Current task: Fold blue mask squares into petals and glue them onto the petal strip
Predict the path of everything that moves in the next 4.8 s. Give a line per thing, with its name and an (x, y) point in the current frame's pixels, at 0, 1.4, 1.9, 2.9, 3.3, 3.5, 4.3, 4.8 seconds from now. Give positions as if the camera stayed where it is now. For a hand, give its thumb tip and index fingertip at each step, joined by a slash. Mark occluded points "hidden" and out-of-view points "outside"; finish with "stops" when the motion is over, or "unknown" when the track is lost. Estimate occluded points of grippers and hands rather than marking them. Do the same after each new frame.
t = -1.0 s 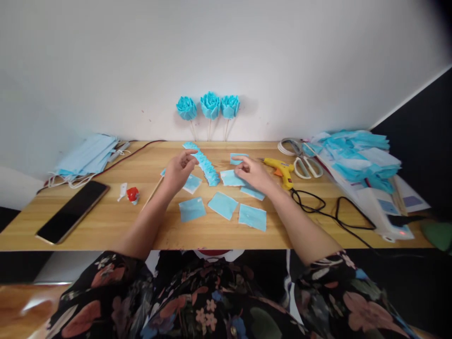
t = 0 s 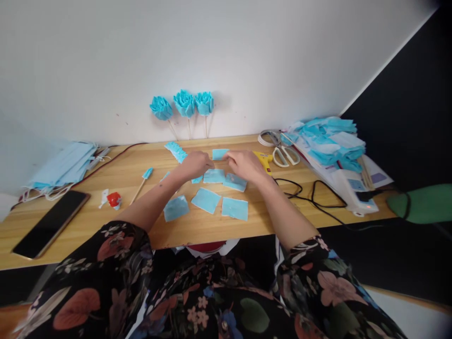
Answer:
blue mask square with white back: (235, 183) (235, 183) (233, 181) (228, 179) (227, 178) (220, 182) (202, 168) (200, 166)
left hand: (207, 165)/(212, 170) (165, 181)/(174, 177) (158, 185)/(169, 183) (153, 201)/(163, 193) (170, 202)/(180, 196) (183, 193)/(190, 180) (198, 165)/(199, 150) (202, 170)/(196, 149)
right hand: (230, 158)/(222, 159) (229, 156)/(222, 150) (236, 165)/(228, 165) (241, 173)/(234, 170) (235, 175)/(232, 167) (229, 178)/(224, 170) (207, 162)/(213, 171) (207, 165)/(208, 171)

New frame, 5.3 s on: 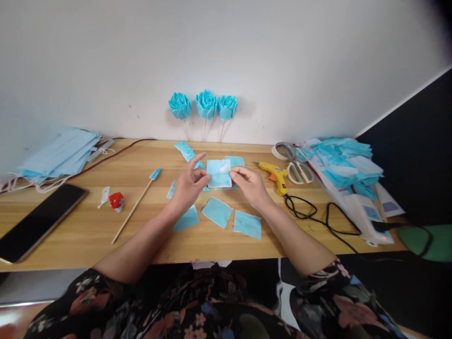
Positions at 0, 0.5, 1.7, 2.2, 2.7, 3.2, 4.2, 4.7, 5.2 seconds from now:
left hand: (211, 175)/(206, 153) (212, 175)/(207, 154) (212, 178)/(209, 161) (218, 179)/(213, 162) (212, 172)/(213, 178) (215, 176)/(216, 178) (215, 182)/(213, 163) (213, 176)/(206, 152) (216, 177)/(212, 189)
right hand: (229, 172)/(228, 179) (229, 174)/(228, 182) (236, 168)/(229, 163) (228, 176)/(232, 180) (236, 170)/(232, 159) (225, 180)/(226, 182) (222, 183)/(218, 173) (222, 184)/(219, 176) (224, 180)/(220, 171)

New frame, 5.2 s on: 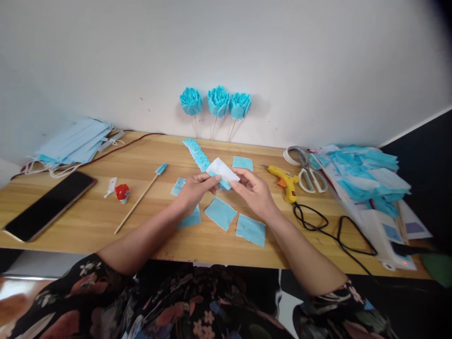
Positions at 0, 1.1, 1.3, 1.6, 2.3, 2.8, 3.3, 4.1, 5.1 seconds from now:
blue mask square with white back: (222, 171) (229, 178) (226, 179) (217, 172) (217, 172) (213, 167) (215, 169) (220, 180) (214, 170)
left hand: (222, 178)/(218, 190) (226, 183)/(228, 184) (228, 186)/(226, 191) (217, 173)/(217, 179) (215, 171)/(215, 177) (212, 166)/(215, 169) (215, 170)/(218, 170) (223, 179)/(225, 176) (216, 169)/(219, 170)
right hand: (231, 182)/(227, 172) (225, 173)/(224, 154) (220, 177)/(216, 160) (234, 164)/(228, 152) (227, 173)/(222, 159) (222, 182)/(211, 178) (221, 181)/(215, 184) (227, 179)/(221, 167) (222, 184)/(214, 185)

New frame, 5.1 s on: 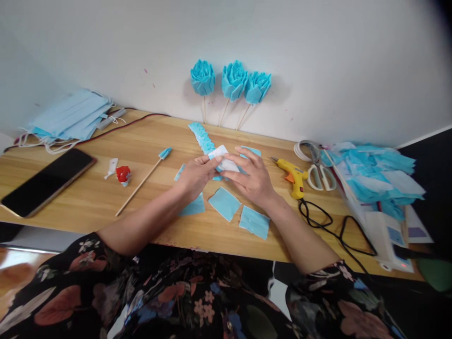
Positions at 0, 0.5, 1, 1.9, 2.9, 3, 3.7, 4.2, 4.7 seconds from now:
blue mask square with white back: (222, 158) (227, 157) (225, 156) (227, 163) (235, 162) (235, 161) (234, 167) (233, 174) (230, 173)
left hand: (226, 157)/(228, 158) (226, 166)/(230, 151) (229, 163)/(230, 150) (228, 166)/(227, 148) (228, 163)/(224, 168) (228, 162)/(225, 168) (231, 169)/(226, 177) (232, 172)/(225, 182) (231, 168)/(226, 176)
right hand: (229, 174)/(221, 175) (231, 173)/(224, 176) (231, 173)/(228, 173) (236, 169)/(234, 156) (231, 171)/(231, 155) (231, 171)/(232, 155) (237, 166)/(232, 158) (234, 169)/(234, 168) (238, 170)/(228, 166)

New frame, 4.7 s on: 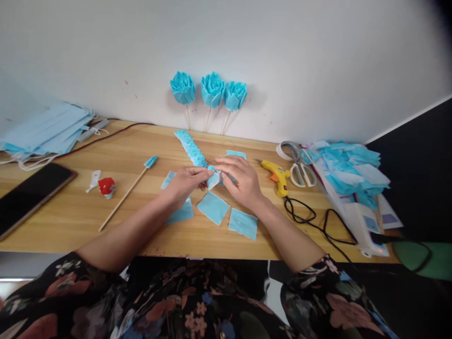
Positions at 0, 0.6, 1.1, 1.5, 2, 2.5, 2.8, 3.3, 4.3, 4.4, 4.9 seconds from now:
blue mask square with white back: (215, 177) (213, 177) (214, 173) (216, 173) (218, 175) (218, 176) (216, 176) (215, 180) (213, 172) (211, 166) (206, 160)
left hand: (216, 172)/(211, 180) (217, 172)/(213, 177) (213, 171)/(210, 175) (215, 172)/(213, 177) (215, 169)/(212, 173) (215, 171)/(213, 174) (214, 175)/(210, 178) (220, 179)/(212, 181) (213, 171)/(206, 176) (210, 167)/(203, 173) (202, 160)/(198, 167)
right hand: (223, 173)/(212, 171) (225, 173)/(210, 171) (228, 166)/(220, 156) (215, 175)/(216, 159) (217, 178)/(215, 161) (216, 179)/(213, 161) (217, 179)/(212, 160) (220, 169)/(217, 156) (225, 166)/(221, 149) (242, 157)/(238, 146) (275, 183)/(282, 180)

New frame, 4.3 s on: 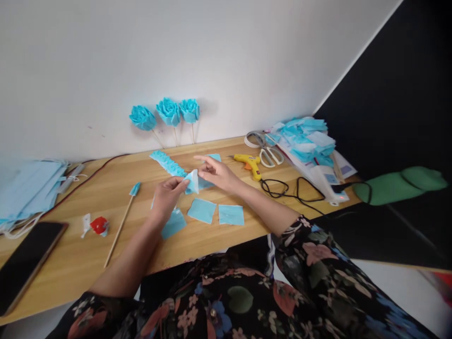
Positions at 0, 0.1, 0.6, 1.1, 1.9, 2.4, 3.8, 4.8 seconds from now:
blue mask square with white back: (192, 181) (188, 177) (182, 174) (172, 167) (173, 168) (176, 169) (182, 173) (181, 173)
yellow hot glue gun: (249, 164) (249, 164) (249, 163) (263, 133) (225, 142) (223, 142) (211, 162) (211, 163)
left hand: (191, 180)/(187, 186) (187, 178)/(184, 185) (178, 174)/(178, 182) (168, 169)/(168, 179) (171, 168)/(170, 175) (172, 169)/(172, 176) (179, 171)/(177, 180) (178, 172)/(177, 179)
right hand: (200, 173)/(193, 159) (213, 161)/(207, 152) (250, 172)/(256, 168) (262, 154)/(263, 142) (228, 156)/(228, 154) (229, 157)/(228, 155) (215, 169)/(212, 174) (214, 171)/(213, 176)

